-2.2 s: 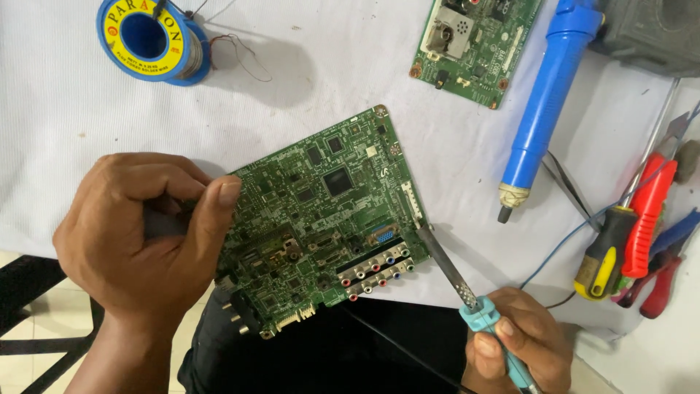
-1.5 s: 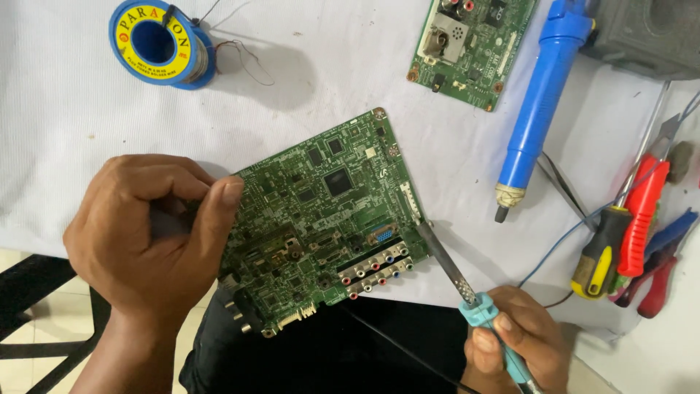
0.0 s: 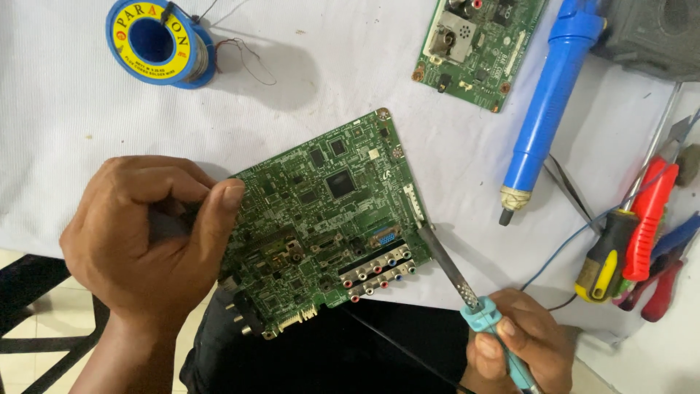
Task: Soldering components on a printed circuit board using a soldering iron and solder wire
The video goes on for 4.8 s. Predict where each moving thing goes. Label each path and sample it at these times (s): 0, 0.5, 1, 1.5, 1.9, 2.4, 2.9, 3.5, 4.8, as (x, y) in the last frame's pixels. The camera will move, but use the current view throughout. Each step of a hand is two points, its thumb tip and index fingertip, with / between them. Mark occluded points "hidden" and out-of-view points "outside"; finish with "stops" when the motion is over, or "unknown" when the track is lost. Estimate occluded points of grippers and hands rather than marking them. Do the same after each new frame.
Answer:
teal-handled soldering iron: (481, 314) (491, 316) (509, 310) (489, 302) (485, 301) (489, 301) (482, 303) (485, 298) (488, 299)
large green circuit board: (318, 221) (317, 222) (319, 240) (322, 223) stops
right hand: (491, 334)/(505, 322) (505, 342)/(513, 325) (521, 327)/(515, 315) (502, 326)/(513, 309) (501, 321)/(513, 296) (499, 325)/(508, 298) stops

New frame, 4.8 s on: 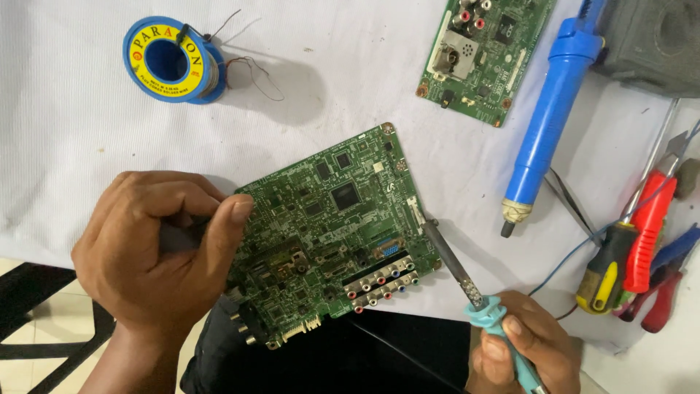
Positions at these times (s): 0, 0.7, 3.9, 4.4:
teal-handled soldering iron: (487, 313) (482, 314) hidden (561, 298)
left hand: (242, 187)/(208, 213) (240, 185)/(208, 212) (215, 187)/(188, 196) (237, 190)/(189, 229)

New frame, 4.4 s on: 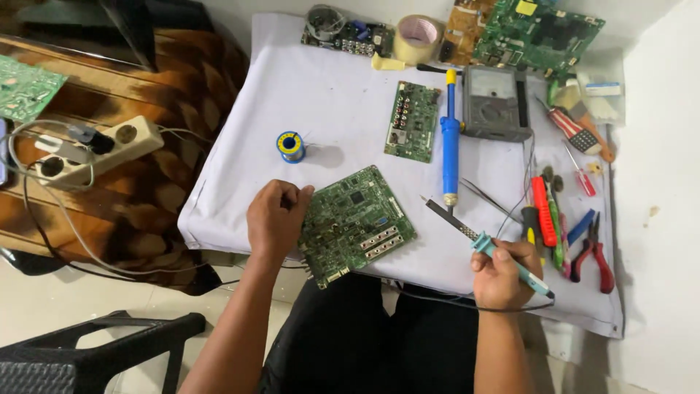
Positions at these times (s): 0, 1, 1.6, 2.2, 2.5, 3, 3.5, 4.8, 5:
teal-handled soldering iron: (485, 245) (479, 245) (476, 245) (479, 246) (477, 247) (477, 247) (476, 245) (458, 277) (441, 250)
large green circuit board: (350, 224) (351, 224) (351, 224) (351, 224) (351, 224) (356, 221) (343, 214) stops
left hand: (307, 190)/(288, 205) (315, 191)/(302, 165) (316, 187)/(307, 164) (312, 115)/(313, 93) (303, 165)/(273, 135) (354, 258)/(346, 215) (334, 263)/(332, 209) (316, 198)/(311, 198) (320, 201)/(312, 201)
right hand: (500, 254)/(497, 251) (495, 255)/(495, 252) (490, 253)/(489, 248) (495, 256)/(494, 252) (493, 255)/(492, 248) (491, 255)/(491, 249) (490, 255)/(491, 247) (467, 278)/(458, 277) (450, 260)/(451, 242)

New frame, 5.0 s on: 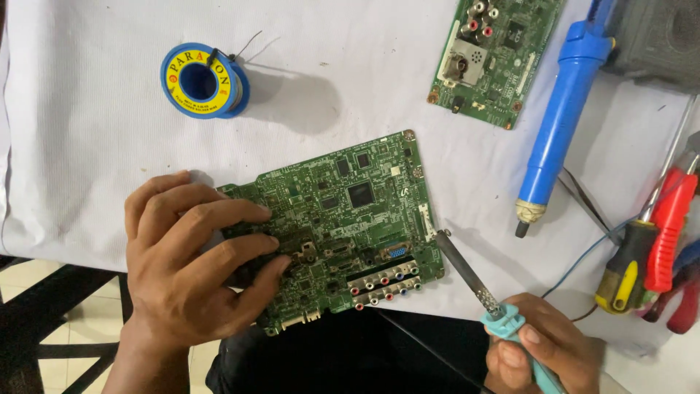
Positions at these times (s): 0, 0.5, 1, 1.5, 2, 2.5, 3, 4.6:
teal-handled soldering iron: (503, 321) (498, 315) (492, 315) (491, 315) (490, 317) (490, 318) (491, 319) outside
large green circuit board: (334, 230) (333, 234) (333, 234) (332, 233) (332, 234) (332, 234) (332, 235) (342, 269)
left hand: (289, 247)/(270, 245) (298, 248)/(270, 247) (296, 245)/(272, 244) (295, 246)/(271, 245) (292, 249)/(271, 245) (295, 247)/(271, 246) (295, 247)/(271, 246) (296, 296)/(272, 291)
right hand: (515, 343)/(527, 322) (515, 337)/(523, 319) (513, 336)/(518, 317) (510, 337)/(514, 318) (510, 339)/(515, 320) (513, 340)/(513, 323) (512, 341)/(515, 323) outside/(683, 388)

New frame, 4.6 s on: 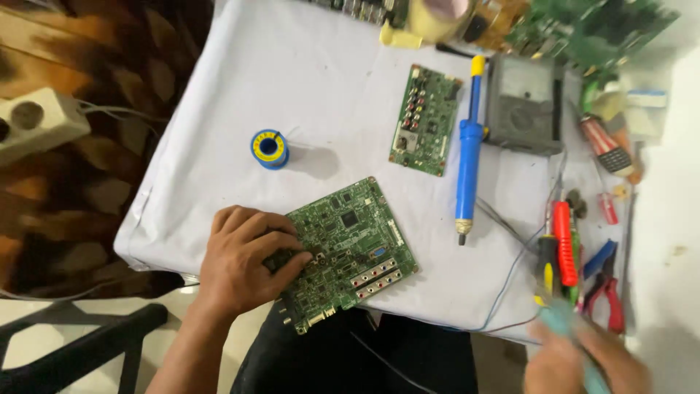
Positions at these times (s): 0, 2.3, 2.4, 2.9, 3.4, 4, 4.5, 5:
teal-handled soldering iron: (558, 320) (500, 306) (495, 309) (511, 330) (528, 362) (529, 357) (506, 354) (539, 344)
left hand: (313, 249)/(300, 247) (285, 270)/(274, 278) (322, 305)/(306, 309) (431, 333)/(484, 341) (401, 299)/(471, 264) (382, 249)/(432, 196) (391, 288)/(483, 258) (322, 217)/(293, 230)
right hand: (554, 320)/(558, 314) (523, 317)/(498, 333) (521, 319)/(499, 334) (537, 342)/(517, 349) (536, 393)/(550, 374) (520, 379)/(542, 387) (491, 381)/(513, 389) (548, 375)/(558, 362)

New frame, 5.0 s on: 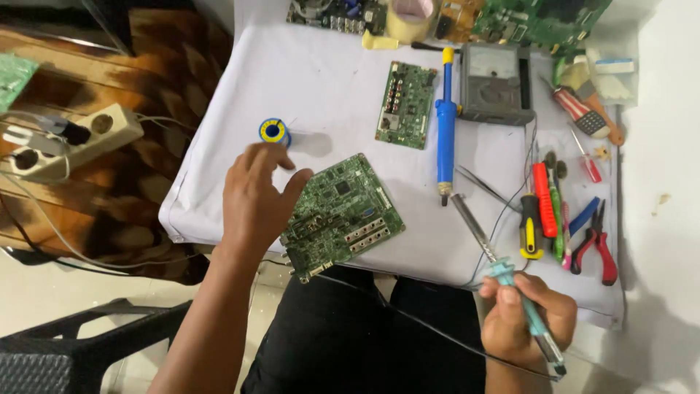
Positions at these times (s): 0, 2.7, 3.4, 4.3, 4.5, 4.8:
teal-handled soldering iron: (502, 270) (470, 304) (455, 313) (495, 297) (480, 274) (460, 252)
blue and yellow solder wire spool: (275, 132) (392, 311) (394, 338) (355, 292) (322, 234) (330, 201)
left hand: (307, 173)/(285, 184) (395, 332)/(402, 297) (393, 361)/(403, 312) (381, 301)/(374, 267) (352, 236)/(334, 208) (346, 194)/(331, 175)
right hand: (509, 294)/(522, 286) (435, 329)/(444, 333) (420, 370)/(455, 348) (464, 322)/(492, 326) (483, 304)/(487, 289) (463, 264)/(476, 259)

